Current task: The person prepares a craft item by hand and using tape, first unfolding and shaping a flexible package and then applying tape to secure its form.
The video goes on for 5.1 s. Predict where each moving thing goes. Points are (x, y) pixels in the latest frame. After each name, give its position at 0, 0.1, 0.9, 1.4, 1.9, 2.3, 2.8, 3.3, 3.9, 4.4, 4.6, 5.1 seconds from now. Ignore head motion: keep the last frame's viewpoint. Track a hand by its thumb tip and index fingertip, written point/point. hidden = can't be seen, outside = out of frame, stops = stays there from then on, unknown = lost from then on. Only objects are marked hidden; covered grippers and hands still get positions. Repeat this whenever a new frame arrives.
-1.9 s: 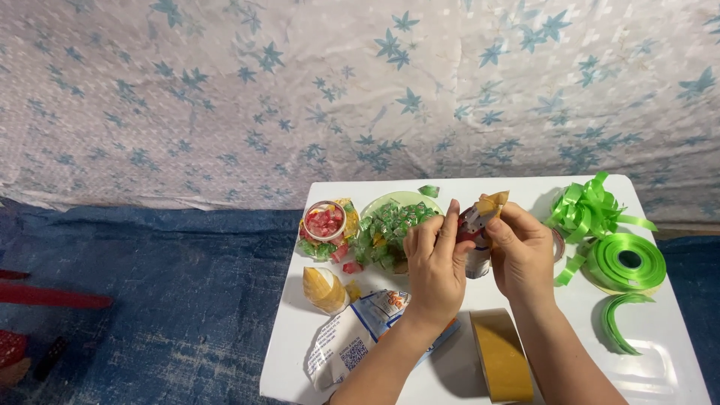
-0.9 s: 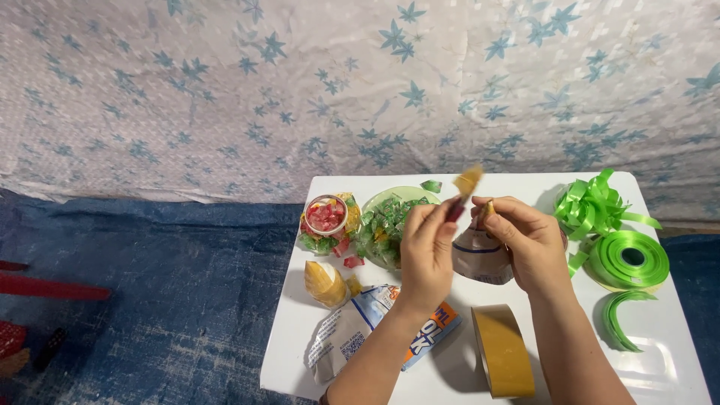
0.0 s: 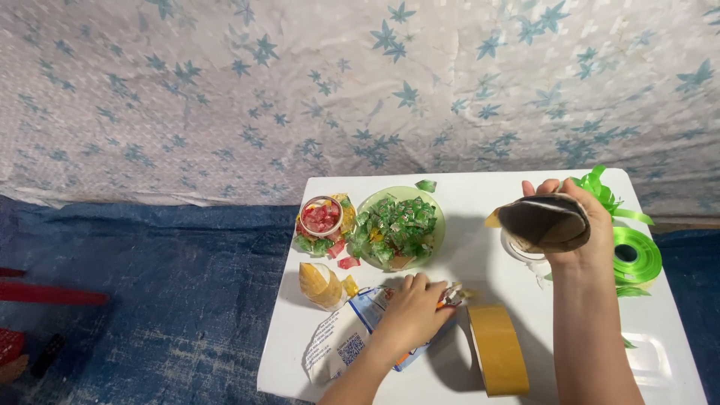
printed paper cone with yellow tape: (544, 222) (533, 229) (523, 200) (532, 221) (519, 237) (519, 234) (543, 195) (556, 176) (506, 188) (505, 198) (486, 214) (503, 217)
red-handled snips: (443, 300) (444, 314) (444, 314) (444, 314) (444, 314) (444, 314) (444, 314) (438, 298) (459, 234) (459, 275) (465, 256) (442, 256)
small scrap of yellow tape: (466, 294) (466, 293) (467, 289) (467, 289) (467, 289) (467, 289) (467, 289) (463, 292) (455, 208) (471, 228) (480, 235) (478, 246)
left hand: (450, 310)/(443, 288) (473, 280)/(451, 234) (502, 229)/(499, 196) (508, 230)/(515, 230) (508, 240)/(516, 233) (476, 206)/(501, 214) (449, 247)/(437, 208) (427, 311)/(430, 284) (474, 239)/(460, 211) (462, 244)/(493, 248) (476, 258)/(476, 276) (487, 256)/(477, 225)
right hand: (573, 180)/(561, 185) (562, 185)/(551, 188) (549, 200)/(575, 190) (587, 198)/(583, 205) (554, 213)/(564, 193) (561, 209)/(560, 201) (619, 179)/(585, 181) (599, 172)/(570, 164) (540, 186)/(557, 169) (511, 214)/(507, 202) (490, 240)/(482, 230) (492, 253)/(492, 244)

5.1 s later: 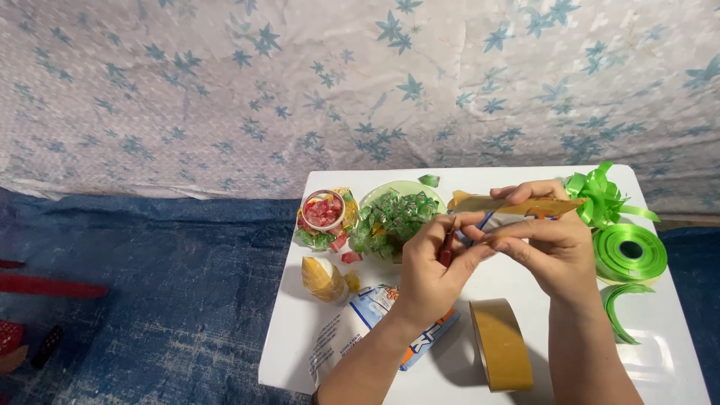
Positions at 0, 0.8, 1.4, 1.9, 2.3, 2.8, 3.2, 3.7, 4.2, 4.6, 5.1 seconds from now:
printed paper cone with yellow tape: (506, 211) (513, 185) (523, 179) (521, 190) (509, 196) (513, 197) (516, 193) (517, 193) (529, 189) (515, 193) (509, 194)
red-handled snips: (448, 245) (432, 327) (429, 332) (440, 285) (477, 211) (480, 213) (478, 212) (465, 222) (478, 214) (467, 217) (450, 218)
small scrap of yellow tape: (481, 240) hidden hidden (410, 396) stops
left hand: (489, 251)/(480, 220) (433, 348)/(446, 334) (441, 338)/(441, 340) (458, 292)/(446, 251) (488, 235)/(474, 198) (488, 229)/(480, 193) (489, 226)/(485, 196) (482, 222)/(489, 214) (502, 229)/(492, 195) (492, 222)/(483, 203) (473, 215)/(471, 222)
right hand: (495, 248)/(495, 239) (556, 180)/(544, 160) (564, 180)/(551, 162) (553, 194)/(594, 159) (532, 200)/(576, 169) (530, 204)/(591, 172) (530, 205)/(608, 172) (533, 204)/(667, 203) (553, 196)/(641, 186) (530, 204)/(622, 185) (513, 210)/(624, 178)

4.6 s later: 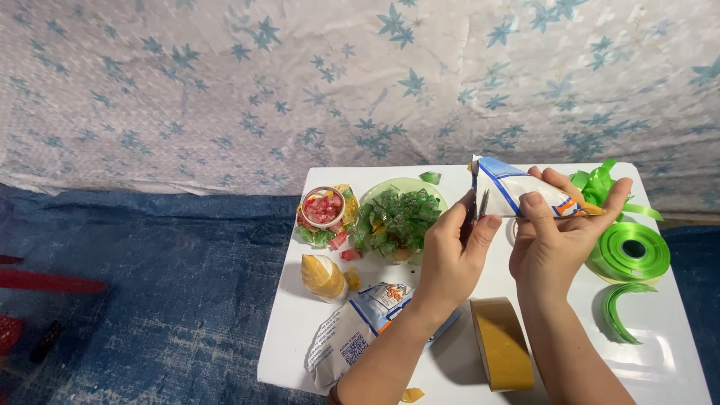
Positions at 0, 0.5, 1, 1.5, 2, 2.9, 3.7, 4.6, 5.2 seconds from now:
printed paper cone with yellow tape: (519, 191) (512, 192) (517, 200) (537, 191) (522, 200) (513, 206) (513, 209) (510, 228) (501, 232)
red-handled snips: (475, 216) (458, 217) (460, 230) (473, 228) (472, 230) (467, 232) (452, 238) (448, 266) (436, 265)
left hand: (496, 220)/(487, 201) (477, 214)/(474, 220) (487, 219)/(473, 236) (496, 237)/(485, 214) (489, 242)/(474, 248) (491, 232)/(466, 237) (478, 249)/(451, 241) (439, 281)/(434, 256) (428, 278)/(418, 255)
right hand: (535, 202)/(626, 183) (517, 208)/(629, 176) (513, 214)/(530, 174) (544, 201)/(565, 166) (525, 206)/(545, 174) (522, 200)/(526, 179) (534, 200)/(512, 176) (526, 212)/(499, 200) (515, 212)/(481, 211)

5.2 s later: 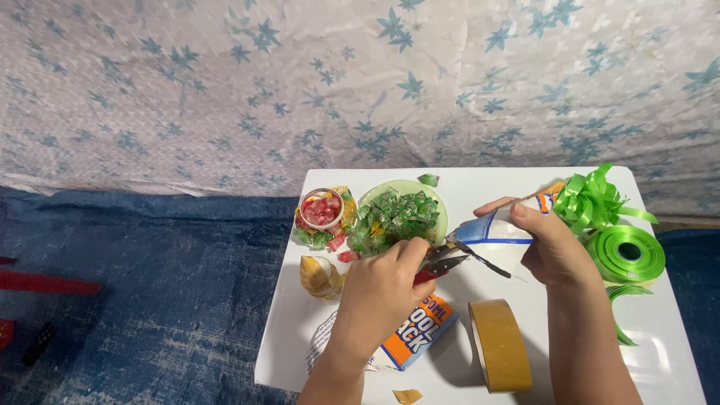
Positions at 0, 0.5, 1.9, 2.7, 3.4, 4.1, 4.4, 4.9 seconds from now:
printed paper cone with yellow tape: (502, 232) (502, 234) (497, 227) (515, 200) (511, 203) (512, 206) (509, 206) (518, 206)
red-handled snips: (438, 264) (451, 276) (420, 282) (461, 232) (460, 231) (463, 223) (463, 234) (464, 231)
left hand: (430, 277)/(420, 254) (443, 289)/(431, 270) (448, 312)/(434, 271) (483, 237)/(465, 228) (478, 241)/(465, 245) (463, 231)/(485, 244) (482, 244)/(454, 224) (481, 243)/(450, 231)
right hand: (517, 212)/(482, 211) (520, 210)/(487, 218) (531, 191)/(482, 206) (525, 200)/(535, 177) (517, 217)/(537, 183) (516, 223)/(540, 190) (517, 227)/(537, 195) (515, 228)/(541, 191)

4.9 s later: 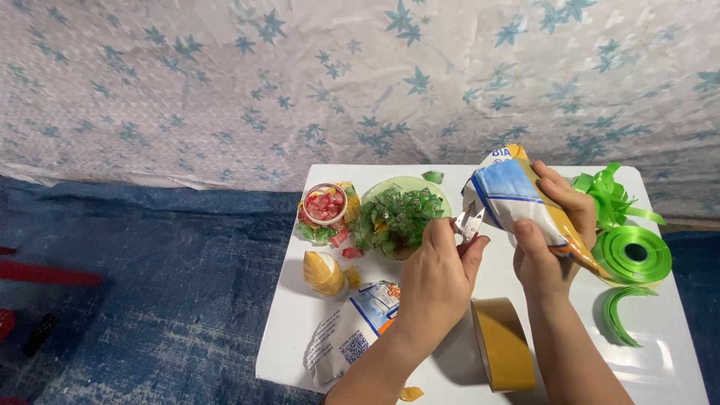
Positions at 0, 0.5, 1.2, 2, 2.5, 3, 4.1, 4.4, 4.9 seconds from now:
printed paper cone with yellow tape: (523, 204) (527, 197) (529, 204) (497, 198) (524, 195) (507, 202) (498, 203) (500, 204) (493, 211)
red-handled snips: (467, 228) (472, 225) (442, 223) (444, 204) (463, 236) (449, 231) (452, 224) (452, 224) (442, 229)
left hand: (485, 240)/(453, 228) (490, 238)/(460, 229) (465, 213)/(466, 199) (459, 201)/(443, 213) (483, 242)/(469, 252) (478, 233)/(456, 244) (462, 232)/(453, 247) (461, 233)/(455, 251) (457, 230)/(447, 248)
right hand: (519, 226)/(547, 188) (528, 217)/(552, 183) (532, 229)/(556, 188) (476, 215)/(506, 183) (518, 194)/(545, 170) (500, 213)/(522, 181) (495, 226)/(517, 189) (497, 229)/(518, 191) (479, 239)/(506, 202)

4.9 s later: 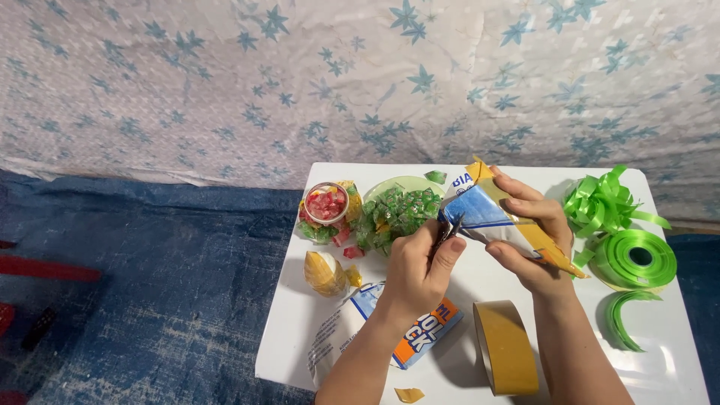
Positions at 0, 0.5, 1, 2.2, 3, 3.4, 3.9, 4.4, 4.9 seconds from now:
printed paper cone with yellow tape: (497, 216) (495, 220) (497, 209) (501, 205) (516, 200) (548, 177) (511, 191) (516, 198) (508, 209)
red-handled snips: (446, 234) (445, 237) (437, 228) (441, 229) (466, 240) (454, 236) (467, 223) (458, 229) (456, 235)
left hand: (461, 235)/(451, 253) (460, 239)/(460, 252) (456, 220)/(448, 239) (464, 222)/(451, 241) (481, 244)/(459, 270) (471, 249)/(455, 256) (484, 227)/(477, 196) (474, 229)/(478, 224) (471, 235)/(465, 236)
right hand: (483, 244)/(511, 207) (476, 250)/(501, 218) (477, 236)/(497, 219) (504, 232)/(513, 214) (520, 225)/(529, 205) (623, 179)/(552, 159) (551, 193)/(532, 182) (535, 213)/(533, 173) (515, 231)/(523, 177)

